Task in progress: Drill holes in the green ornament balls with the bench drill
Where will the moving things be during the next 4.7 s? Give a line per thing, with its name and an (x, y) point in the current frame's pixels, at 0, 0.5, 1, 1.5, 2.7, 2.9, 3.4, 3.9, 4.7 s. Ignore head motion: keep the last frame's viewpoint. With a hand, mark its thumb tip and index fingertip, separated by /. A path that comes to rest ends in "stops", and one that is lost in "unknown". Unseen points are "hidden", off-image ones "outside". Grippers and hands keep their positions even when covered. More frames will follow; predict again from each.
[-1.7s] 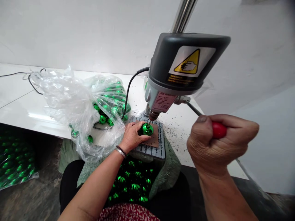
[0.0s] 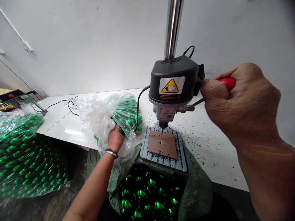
drill feed lever with red knob: (227, 84) (226, 88) (226, 89) (222, 87) (221, 85) (224, 87) (229, 91) (229, 91) (229, 113)
green ornament ball: hidden (121, 135) (140, 141) (150, 140) (159, 139) (160, 140) (161, 141) stops
left hand: (120, 135)/(120, 125) (124, 139)/(121, 130) (140, 141)/(138, 133) (156, 143)/(147, 133) (162, 145)/(160, 134) (162, 147)/(159, 135) (165, 147)/(158, 130) (164, 146)/(161, 134) (166, 147)/(161, 133)
right hand: (204, 83)/(211, 85) (203, 83)/(211, 85) (205, 85)/(211, 86) (207, 83)/(213, 84) (204, 84)/(210, 81) (204, 86)/(211, 83) (210, 87)/(217, 88) (209, 88)/(219, 89) (207, 106)/(213, 107)

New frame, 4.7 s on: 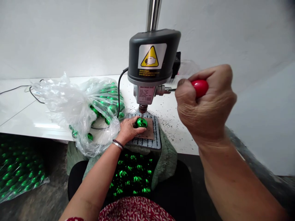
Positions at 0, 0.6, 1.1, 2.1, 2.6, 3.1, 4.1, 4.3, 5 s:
drill feed lever with red knob: (199, 88) (193, 104) (181, 120) (203, 74) (201, 75) (200, 75) stops
green ornament ball: hidden hidden hidden hidden (105, 122) (130, 125) (139, 122) stops
left hand: (145, 129)/(141, 118) (145, 130)/(141, 119) (145, 130)/(141, 118) (111, 119)/(110, 119) (104, 120)/(107, 119) (130, 121)/(129, 117) (142, 126)/(140, 116) (141, 124)/(138, 114) (142, 126)/(140, 118)
right hand: (183, 82)/(187, 84) (180, 96)/(183, 98) (171, 108)/(178, 110) (183, 68)/(189, 69) (181, 71)/(188, 71) (181, 69)/(188, 72) (183, 68)/(190, 71) (184, 68)/(190, 71) (183, 70)/(191, 72)

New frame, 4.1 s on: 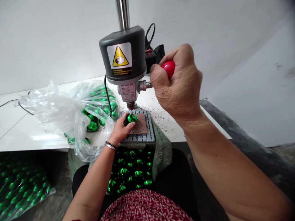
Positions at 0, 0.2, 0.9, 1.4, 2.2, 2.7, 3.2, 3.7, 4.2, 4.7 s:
drill feed lever with red knob: (168, 69) (168, 69) (167, 69) (167, 69) (169, 71) (169, 90) (165, 104) (161, 113) (171, 68) (173, 68)
green ornament ball: (132, 119) (131, 119) (132, 120) (131, 118) (133, 121) (134, 121) (134, 121) (134, 121) (128, 135) hidden
left hand: (134, 123)/(132, 114) (134, 121)/(130, 112) (135, 123)/(132, 115) (133, 119)/(133, 116) (136, 125)/(133, 116) (137, 126)/(134, 115) (136, 126)/(134, 116) (137, 126)/(134, 118) (131, 142)/(128, 128) (105, 123)/(106, 119)
right hand: (153, 64)/(161, 66) (153, 64)/(161, 66) (153, 66)/(162, 66) (152, 68)/(161, 65) (156, 69)/(162, 69) (156, 86)/(162, 86) (154, 98)/(159, 98) (151, 106)/(156, 106) (153, 66)/(161, 66) (154, 67)/(162, 66)

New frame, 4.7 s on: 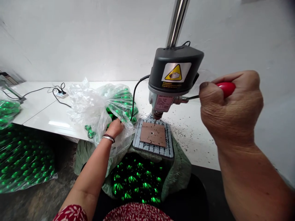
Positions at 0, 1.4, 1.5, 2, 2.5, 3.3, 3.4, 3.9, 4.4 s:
drill feed lever with red knob: (226, 90) (222, 90) (223, 90) (223, 92) (220, 85) (222, 64) (220, 68) (222, 92) (218, 104)
left hand: (123, 125)/(124, 121) (153, 131)/(148, 122) (153, 133)/(149, 122) (157, 133)/(154, 126) (156, 129)/(153, 122) (155, 134)/(152, 123) stops
right hand: (202, 85)/(209, 85) (204, 85)/(212, 87) (207, 85)/(211, 87) (209, 85)/(214, 88) (207, 82)/(215, 82) (211, 65)/(215, 67) (210, 68)/(220, 69) (204, 88)/(215, 89) (198, 98)/(207, 98)

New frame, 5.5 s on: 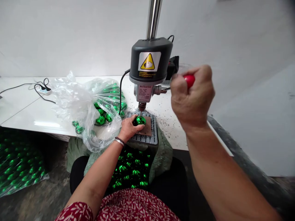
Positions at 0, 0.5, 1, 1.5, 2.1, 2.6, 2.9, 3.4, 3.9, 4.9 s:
drill feed lever with red knob: (189, 81) (193, 70) (193, 72) (191, 72) (190, 70) (189, 70) (190, 70) (191, 81) (189, 92) (179, 111)
green ornament ball: hidden hidden hidden (123, 123) (134, 120) (139, 120) (140, 121) stops
left hand: (143, 126)/(140, 118) (113, 126)/(116, 122) (114, 120)/(116, 114) (118, 117)/(120, 116) (138, 121)/(135, 116) (142, 123)/(139, 115) (144, 126)/(140, 115) stops
right hand: (176, 76)/(179, 81) (178, 67)/(181, 70) (177, 68)/(182, 70) (172, 70)/(182, 70) (173, 68)/(185, 69) (173, 68)/(184, 67) (176, 68)/(184, 67) (177, 75)/(183, 77) (176, 86)/(180, 87) (168, 103)/(173, 104)

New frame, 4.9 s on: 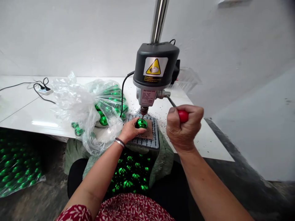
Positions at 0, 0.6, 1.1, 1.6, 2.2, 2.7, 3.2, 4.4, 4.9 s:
drill feed lever with red knob: (183, 116) (195, 70) (198, 70) (199, 70) (197, 70) (197, 69) (196, 69) (196, 69) (197, 73)
green ornament ball: (142, 125) (139, 127) (127, 165) hidden hidden hidden hidden hidden hidden
green ornament ball: hidden hidden hidden hidden (119, 128) (134, 125) (135, 123) (139, 122) (141, 124)
left hand: (145, 130)/(141, 119) (143, 130)/(138, 127) (120, 139)/(120, 130) (108, 123)/(107, 116) (115, 126)/(117, 119) (136, 129)/(134, 118) (139, 128)/(137, 118) (142, 127)/(139, 118) (144, 129)/(141, 117)
right hand: (172, 108)/(177, 109) (181, 69)/(185, 72) (183, 67)/(189, 71) (183, 69)/(189, 72) (182, 68)/(192, 70) (179, 67)/(191, 70) (179, 67)/(193, 70) (184, 67)/(198, 68) (182, 72)/(193, 73)

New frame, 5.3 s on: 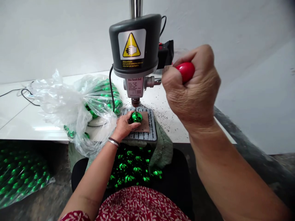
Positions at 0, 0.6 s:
drill feed lever with red knob: (185, 72) (176, 97)
right hand: (172, 68)/(177, 72) (164, 92)/(167, 94)

